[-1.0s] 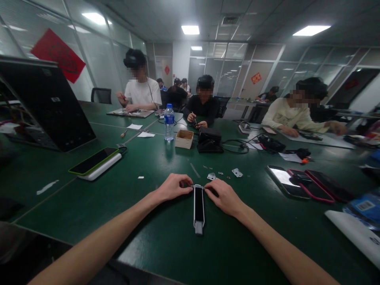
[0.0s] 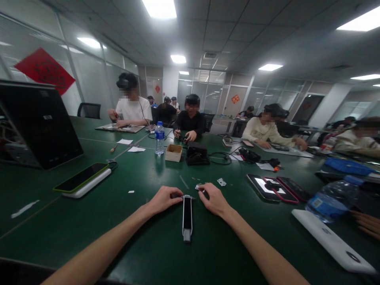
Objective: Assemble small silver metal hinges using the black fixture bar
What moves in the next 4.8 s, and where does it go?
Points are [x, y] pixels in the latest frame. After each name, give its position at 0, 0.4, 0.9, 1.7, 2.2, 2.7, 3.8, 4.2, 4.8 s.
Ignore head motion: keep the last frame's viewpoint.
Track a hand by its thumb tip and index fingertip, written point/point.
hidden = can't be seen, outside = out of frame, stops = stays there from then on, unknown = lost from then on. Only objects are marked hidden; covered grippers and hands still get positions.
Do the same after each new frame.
small silver hinge plate: [198, 187] [199, 188] [180, 186] [175, 198] [176, 199] [178, 199] [178, 198] hidden hidden
small silver hinge plate: [221, 182] [221, 182] [221, 182] [221, 182] [221, 182] [221, 182] [221, 180] [222, 181] [202, 187]
left hand: [182, 198]/[184, 196] [181, 192]/[181, 187] [181, 186]/[183, 187] [177, 195]/[178, 194] [178, 197]/[178, 196] [178, 196]/[179, 195] [177, 197]/[178, 197] [178, 198]/[179, 198] [177, 194]/[178, 195]
right hand: [200, 191]/[197, 189] [203, 183]/[201, 185] [192, 191]/[190, 190] [195, 198]/[194, 200] [195, 198]/[194, 199] [195, 199]/[193, 200] [219, 179]/[223, 177] [222, 182]/[224, 183] [206, 191]/[202, 187]

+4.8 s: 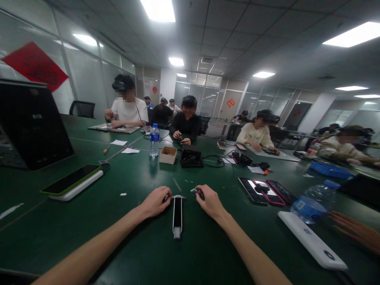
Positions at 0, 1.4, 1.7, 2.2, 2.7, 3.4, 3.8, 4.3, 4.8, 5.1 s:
small silver hinge plate: [195, 191] hidden hidden hidden hidden [192, 201] [191, 202] [188, 202] [189, 204] [190, 206]
right hand: [199, 194]/[195, 190] [186, 200]/[185, 199] [186, 200]/[184, 197] [185, 200]/[185, 199] [183, 200]/[183, 200] [190, 205]/[189, 198] [188, 204]/[189, 200] [185, 206]/[185, 203] [187, 207]/[188, 202] [213, 181]/[214, 181]

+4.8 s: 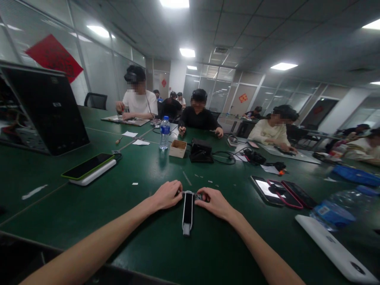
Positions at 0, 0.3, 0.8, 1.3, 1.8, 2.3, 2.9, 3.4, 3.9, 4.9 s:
left hand: [181, 192]/[181, 192] [182, 192]/[182, 192] [182, 192]/[183, 192] [182, 192]/[183, 192] [182, 192]/[182, 193] [182, 193]/[182, 193] [182, 193]/[182, 193] [182, 193]/[183, 193] [186, 193]/[185, 194] [192, 194]/[194, 192]
right hand: [197, 199]/[198, 195] [223, 175]/[223, 176] [223, 164]/[223, 163] [221, 165]/[221, 166] [207, 183]/[206, 185] [201, 195]/[196, 192] [198, 195]/[196, 194] [210, 187]/[208, 185] [218, 185]/[215, 187] [195, 192]/[196, 193]

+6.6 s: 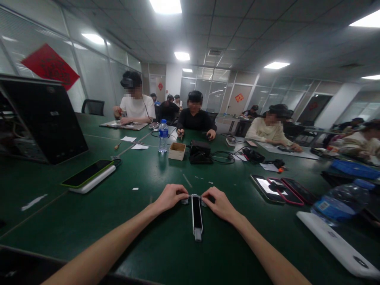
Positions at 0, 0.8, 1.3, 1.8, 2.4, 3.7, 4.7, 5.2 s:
right hand: [204, 198]/[202, 199] [203, 199]/[202, 199] [213, 184]/[211, 182] [209, 196]/[208, 195] [206, 199]/[204, 197] [204, 196]/[201, 198] [204, 197]/[203, 197] [205, 200]/[203, 196]

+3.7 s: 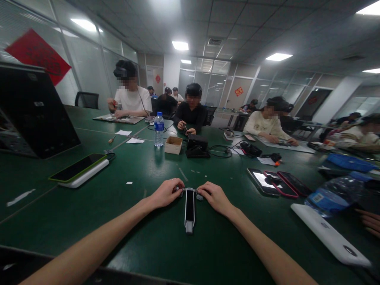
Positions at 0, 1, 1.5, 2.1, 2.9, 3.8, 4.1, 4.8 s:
right hand: [199, 190]/[197, 192] [200, 191]/[198, 191] [200, 193]/[198, 190] [202, 192]/[199, 191] [206, 186]/[202, 187] [195, 185]/[192, 191] [190, 189]/[187, 194] [199, 193]/[198, 193]

